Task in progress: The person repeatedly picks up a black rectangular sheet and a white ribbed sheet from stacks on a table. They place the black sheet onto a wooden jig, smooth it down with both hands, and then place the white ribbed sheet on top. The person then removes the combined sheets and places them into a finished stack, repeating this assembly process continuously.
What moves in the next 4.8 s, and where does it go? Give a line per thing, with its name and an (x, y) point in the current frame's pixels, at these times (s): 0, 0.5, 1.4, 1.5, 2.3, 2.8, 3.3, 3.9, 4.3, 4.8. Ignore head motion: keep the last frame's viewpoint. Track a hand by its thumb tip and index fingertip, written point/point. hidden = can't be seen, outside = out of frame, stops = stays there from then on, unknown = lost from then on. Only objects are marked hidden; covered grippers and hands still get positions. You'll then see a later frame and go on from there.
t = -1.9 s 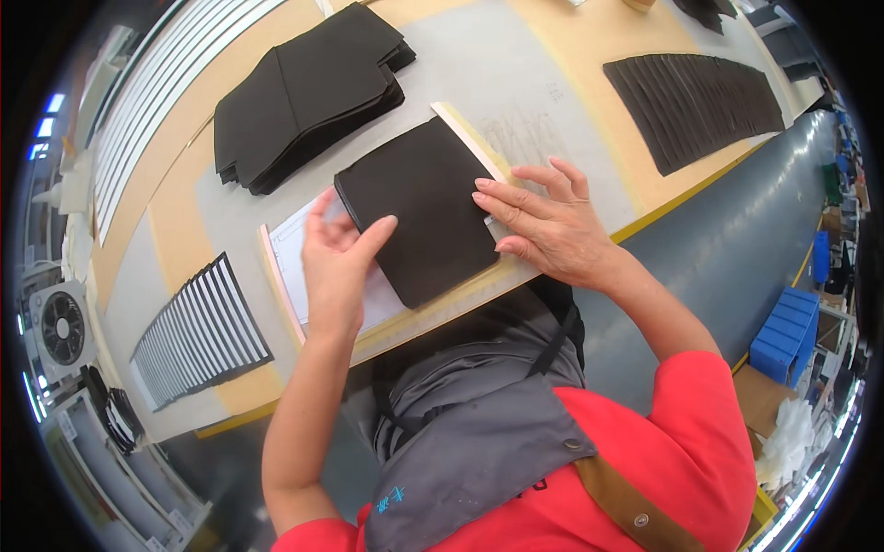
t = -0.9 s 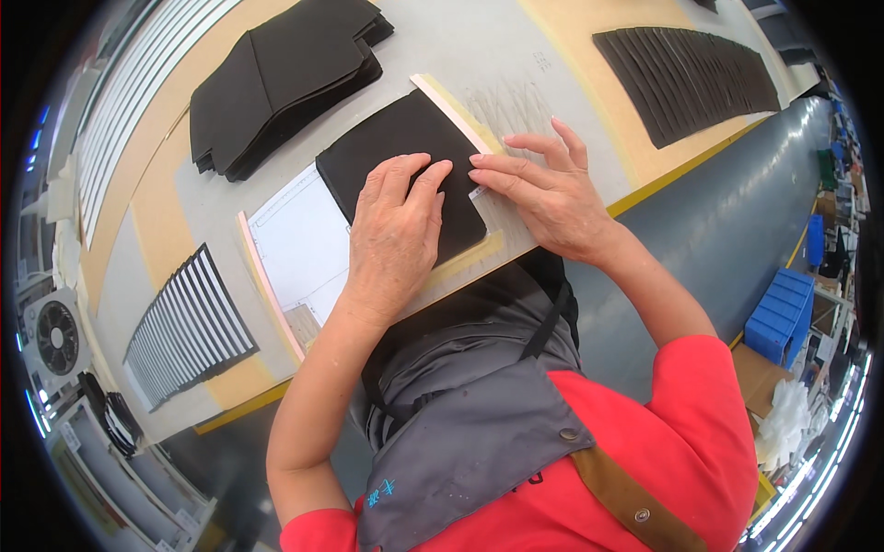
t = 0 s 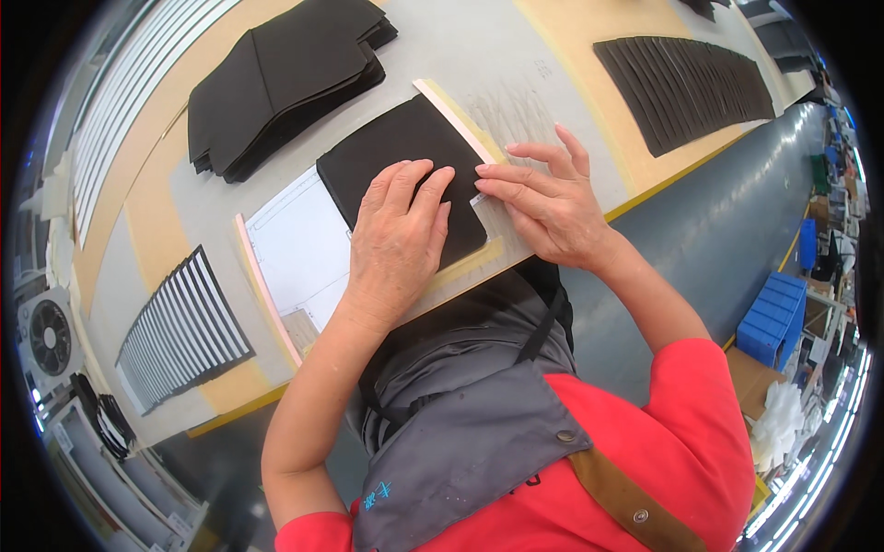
black notched sheet: (402, 179) (410, 199) (410, 199) (410, 199) (410, 199) (410, 199) (410, 199) (410, 199) (410, 199) (413, 188)
black sheet with white backing: (128, 386) (128, 386) (133, 376) (133, 376) (72, 395) (113, 397) (147, 314) (188, 267) (203, 259) (269, 259)
right hand: (518, 200)/(490, 190) (559, 169)/(524, 140) (425, 132)/(389, 109) (422, 133)/(386, 110) (188, 196)/(134, 197) (124, 334)/(113, 348) (192, 346)/(172, 293) (299, 285)/(301, 252) (399, 228)/(380, 131) (451, 268)/(420, 204)

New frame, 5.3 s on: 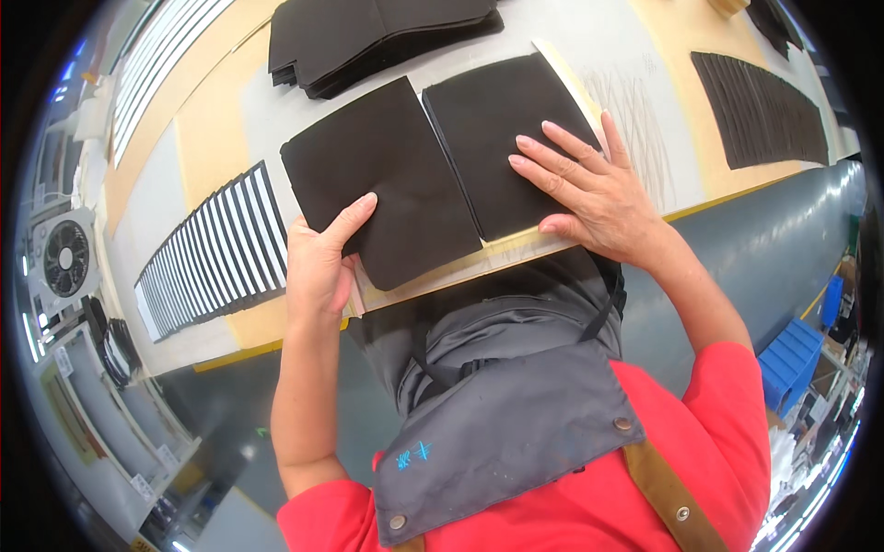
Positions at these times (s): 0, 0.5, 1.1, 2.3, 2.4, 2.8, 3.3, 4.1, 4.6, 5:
black sheet with white backing: (383, 179) (391, 179) (395, 179) (398, 180) (397, 181) (401, 180) (401, 179) (392, 184) stops
left hand: (370, 199)/(361, 185) (378, 196)/(368, 185) (380, 195)/(366, 185) (386, 193)/(370, 183) (385, 193)/(370, 183) (387, 191)/(372, 183) (385, 189)/(374, 183) (396, 188)/(382, 184) (396, 187)/(376, 189) (396, 188)/(383, 188)

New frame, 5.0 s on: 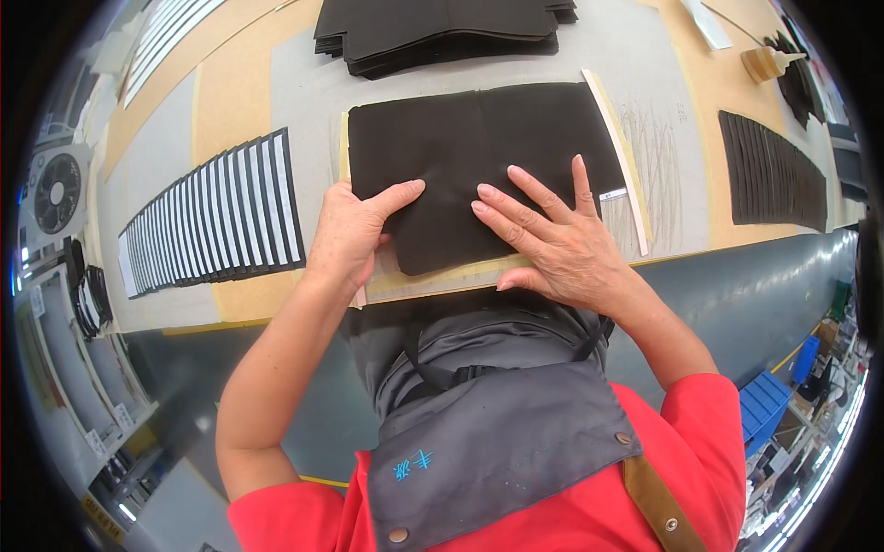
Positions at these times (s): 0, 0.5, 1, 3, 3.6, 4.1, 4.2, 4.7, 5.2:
black sheet with white backing: (420, 177) (422, 179) (426, 179) (442, 173) (441, 174) (436, 179) (437, 180) (429, 179) (424, 181)
left hand: (422, 182)/(405, 179) (420, 190)/(411, 174) (377, 189)/(366, 168) (385, 187)/(365, 163) (384, 187)/(363, 157) (375, 201)/(384, 176) (372, 207)/(389, 181) (413, 187)/(425, 158) (465, 154)/(483, 126)

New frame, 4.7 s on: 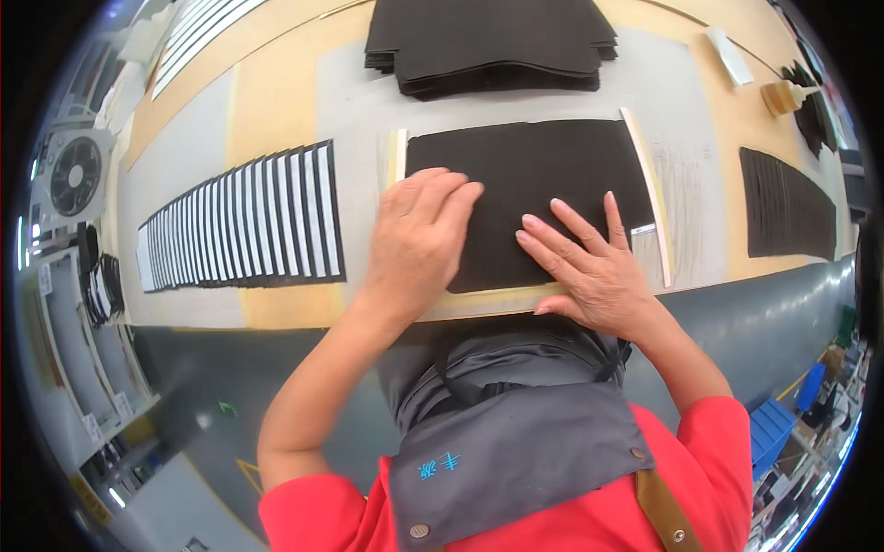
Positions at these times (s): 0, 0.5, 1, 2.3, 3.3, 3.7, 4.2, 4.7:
black notched sheet: (588, 197) (582, 198) (582, 195) (610, 192) (585, 207) (569, 203) (570, 199) (569, 193)
black sheet with white backing: (472, 204) (464, 208) (465, 203) (493, 198) (474, 218) (455, 204) (454, 202) (458, 198)
left hand: (457, 211)/(472, 184) (507, 183)/(527, 157) (510, 181)/(527, 155) (528, 253)/(530, 206) (536, 281)/(553, 231) (526, 256)/(541, 201) (532, 193)/(541, 136) (552, 327)/(561, 253)
right hand: (536, 312)/(524, 235) (531, 316)/(519, 240) (577, 263)/(534, 236) (588, 272)/(548, 259) (546, 185)/(522, 147) (557, 225)/(547, 170) (612, 220)/(613, 167) (523, 214)/(506, 149)

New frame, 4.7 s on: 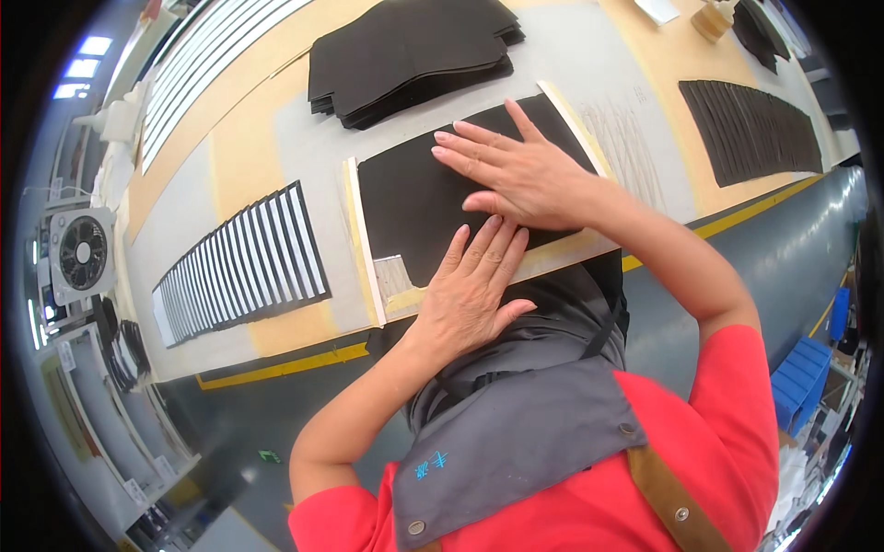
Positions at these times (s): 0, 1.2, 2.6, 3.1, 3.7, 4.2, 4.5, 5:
black notched sheet: (519, 177) (527, 174) (452, 31) stops
black sheet with white backing: (420, 207) (424, 202) (363, 57) stops
black notched sheet: hidden hidden hidden (702, 136) (544, 179) (506, 173) (512, 176) (518, 167)
left hand: (530, 305)/(520, 233) (489, 360)/(492, 346) (321, 179)/(308, 160) (355, 208)/(350, 188) (523, 174)/(486, 126) (490, 161)/(472, 143) (458, 155)/(420, 120) (533, 187)/(544, 157)
right hand: (470, 205)/(442, 152) (525, 102)/(531, 93) (680, 74)/(682, 72) (672, 83)/(674, 79) (509, 98)/(517, 93) (582, 203)/(571, 162) (575, 218)/(569, 175) (594, 190)/(587, 157)

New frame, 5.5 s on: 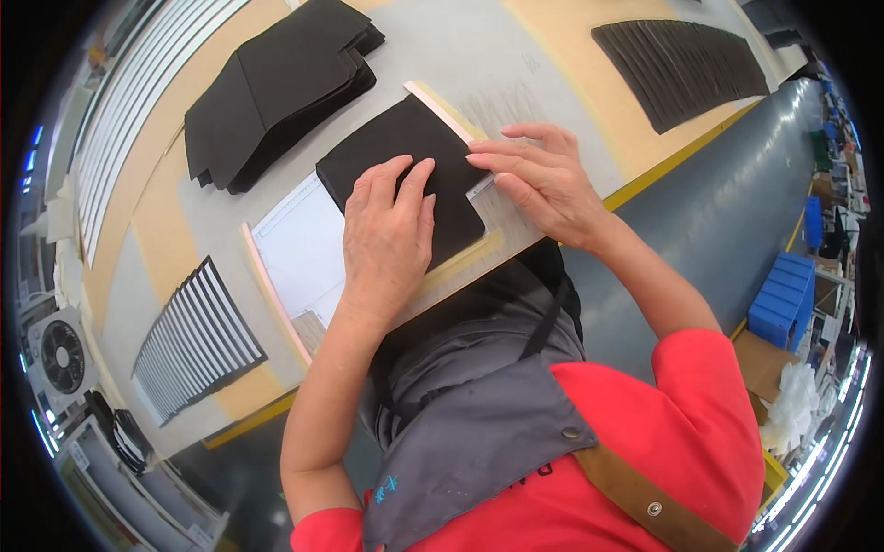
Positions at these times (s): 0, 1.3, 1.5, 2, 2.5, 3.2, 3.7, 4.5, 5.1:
black notched sheet: (401, 179) (398, 179) (401, 185) (404, 189) (401, 191) (400, 192) (399, 192) (412, 190) (435, 166)
right hand: (498, 180)/(478, 160) (492, 197)/(474, 177) (491, 200)/(477, 180) (492, 199)/(479, 179) (489, 201)/(478, 183) (484, 206)/(474, 186) (487, 202)/(476, 185) (501, 185)/(479, 168) (504, 125)/(477, 100)

